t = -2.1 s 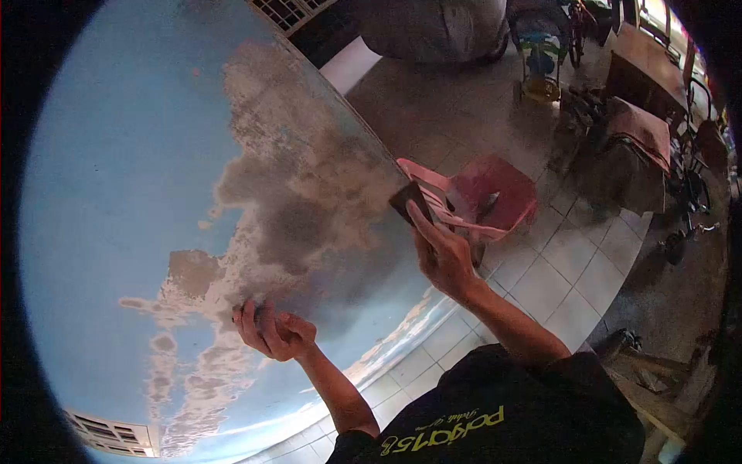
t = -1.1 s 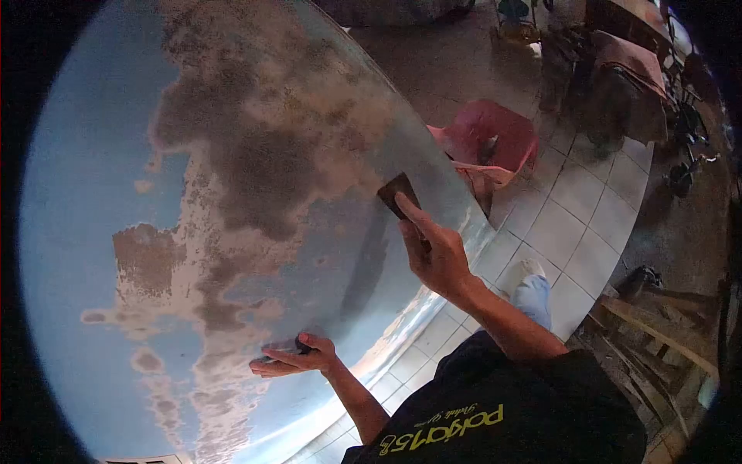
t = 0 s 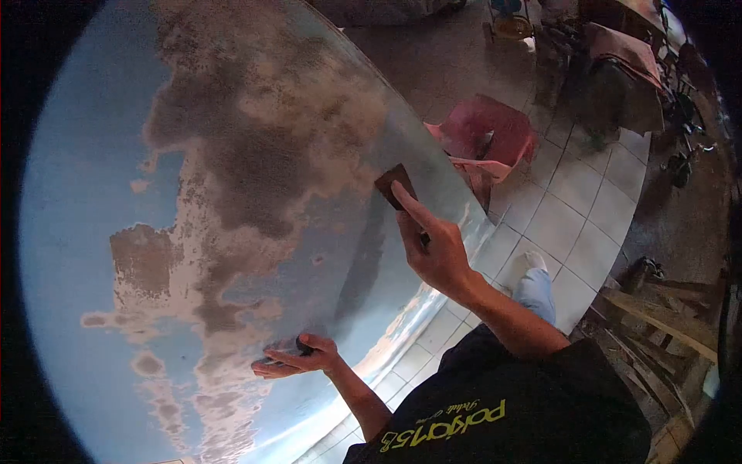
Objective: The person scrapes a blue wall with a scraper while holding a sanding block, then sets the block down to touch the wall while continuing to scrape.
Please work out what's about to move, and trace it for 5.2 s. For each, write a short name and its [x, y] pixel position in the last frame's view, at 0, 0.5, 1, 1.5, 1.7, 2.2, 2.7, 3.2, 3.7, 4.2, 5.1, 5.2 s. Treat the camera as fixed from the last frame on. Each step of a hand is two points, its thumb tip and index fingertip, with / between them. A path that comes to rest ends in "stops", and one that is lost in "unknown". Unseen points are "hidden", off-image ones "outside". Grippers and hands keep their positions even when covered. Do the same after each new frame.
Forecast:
dark metal scraper: [398, 190] [400, 190] [398, 164] [392, 178] [392, 185] [386, 158] [383, 176] [377, 168] [383, 171] [385, 173] [385, 171] [383, 159]
right hand: [398, 223]/[399, 182] [398, 220]/[398, 179] [401, 205]/[399, 165] [394, 210]/[390, 169] [392, 215]/[387, 173] [394, 204]/[390, 162] [390, 213]/[385, 168] [386, 216]/[380, 168] [390, 209]/[383, 163] [391, 206]/[388, 159] [392, 206]/[386, 161] [389, 199]/[384, 152]

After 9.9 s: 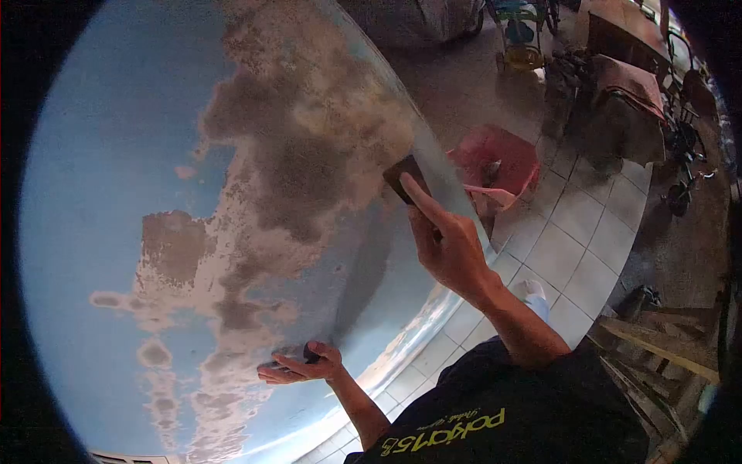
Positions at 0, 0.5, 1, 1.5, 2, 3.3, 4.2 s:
dark metal scraper: [407, 181] [405, 191] [404, 200] [417, 202] [462, 235] [436, 225] [435, 211]
gray sanding block: [299, 353] [299, 353] [299, 355] [300, 357] [397, 321] [338, 308] [334, 303]
right hand: [410, 220]/[409, 178] [409, 224]/[406, 183] [407, 234]/[404, 192] [423, 228]/[419, 192] [466, 255]/[471, 226] [433, 250]/[437, 220] [435, 240]/[437, 205]

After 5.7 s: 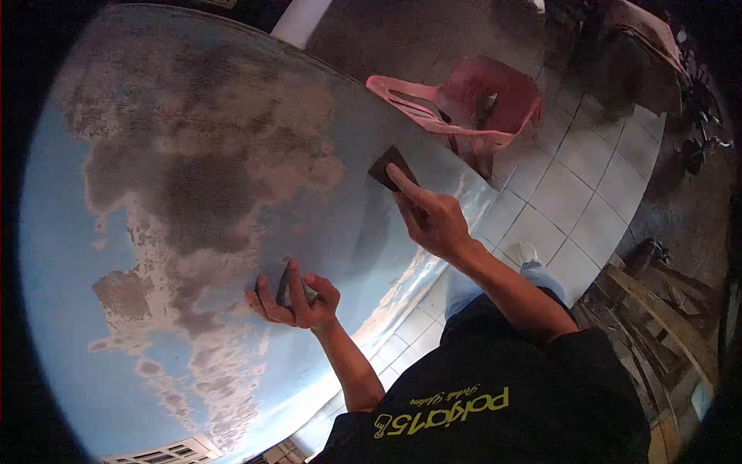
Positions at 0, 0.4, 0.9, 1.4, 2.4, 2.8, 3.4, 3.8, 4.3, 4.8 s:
dark metal scraper: [393, 172] [395, 172] [392, 164] [380, 146] [372, 126] [369, 121] [360, 117] [364, 128] [380, 156] [381, 168]
gray sanding block: [292, 287] [291, 286] [293, 286] [293, 286] [293, 286] [292, 286] [292, 286] [292, 286] [283, 299] [264, 332]
left hand: [304, 279]/[290, 263] [306, 274]/[291, 260] [305, 276]/[293, 262] [305, 276]/[296, 263] [307, 276]/[295, 263] [305, 276]/[294, 263] [306, 275]/[296, 262] [304, 276]/[295, 263] [301, 286]/[290, 275] [271, 319]/[250, 314]
right hand: [396, 202]/[392, 165] [397, 203]/[391, 164] [394, 198]/[391, 156] [385, 183]/[380, 140] [379, 167]/[376, 118] [376, 164]/[371, 113] [370, 161]/[363, 109] [374, 169]/[364, 123] [386, 190]/[378, 148] [384, 205]/[380, 163]

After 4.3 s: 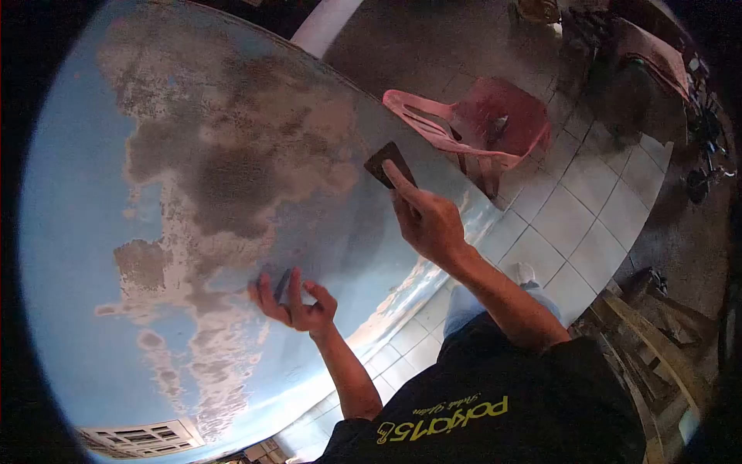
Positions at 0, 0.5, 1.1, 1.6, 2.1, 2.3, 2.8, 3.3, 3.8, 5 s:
dark metal scraper: [391, 168] [390, 179] [383, 160] [383, 157] [384, 167] [376, 147] [373, 144] [379, 155] [368, 156] [361, 157]
gray sanding block: [289, 289] [266, 319] stops
left hand: [307, 279]/[298, 268] [274, 308]/[256, 300] stops
right hand: [393, 199]/[389, 161] [390, 212]/[389, 174] [386, 195]/[385, 157] [384, 194]/[382, 156] [384, 201]/[382, 162] [380, 187]/[378, 146] [380, 184]/[376, 141] [380, 190]/[376, 149] [372, 198]/[370, 153] [365, 197]/[364, 153]

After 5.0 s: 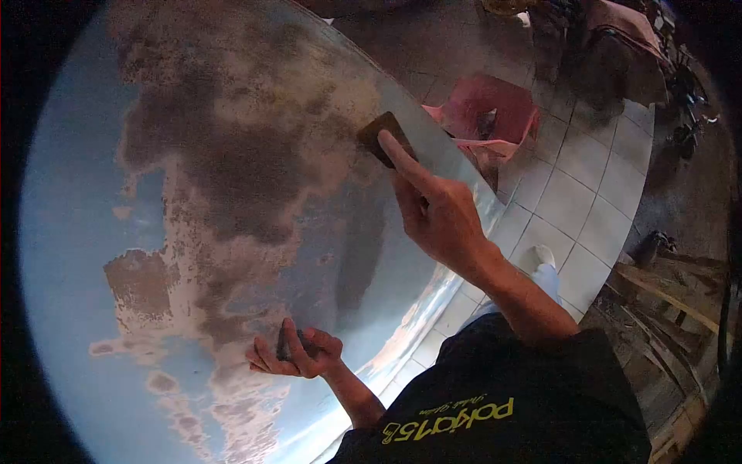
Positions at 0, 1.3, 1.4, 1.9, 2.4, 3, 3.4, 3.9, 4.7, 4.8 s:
dark metal scraper: [387, 142] [388, 143] [386, 147] [370, 150] [378, 169] [369, 167] [366, 145] [391, 188] [400, 155] [399, 173]
right hand: [396, 186]/[391, 136] [395, 190]/[394, 135] [394, 196]/[393, 142] [383, 203]/[376, 150] [387, 207]/[377, 159] [374, 213]/[370, 154] [375, 204]/[373, 146] [393, 225]/[393, 176] [406, 198]/[406, 156] [404, 205]/[402, 162]

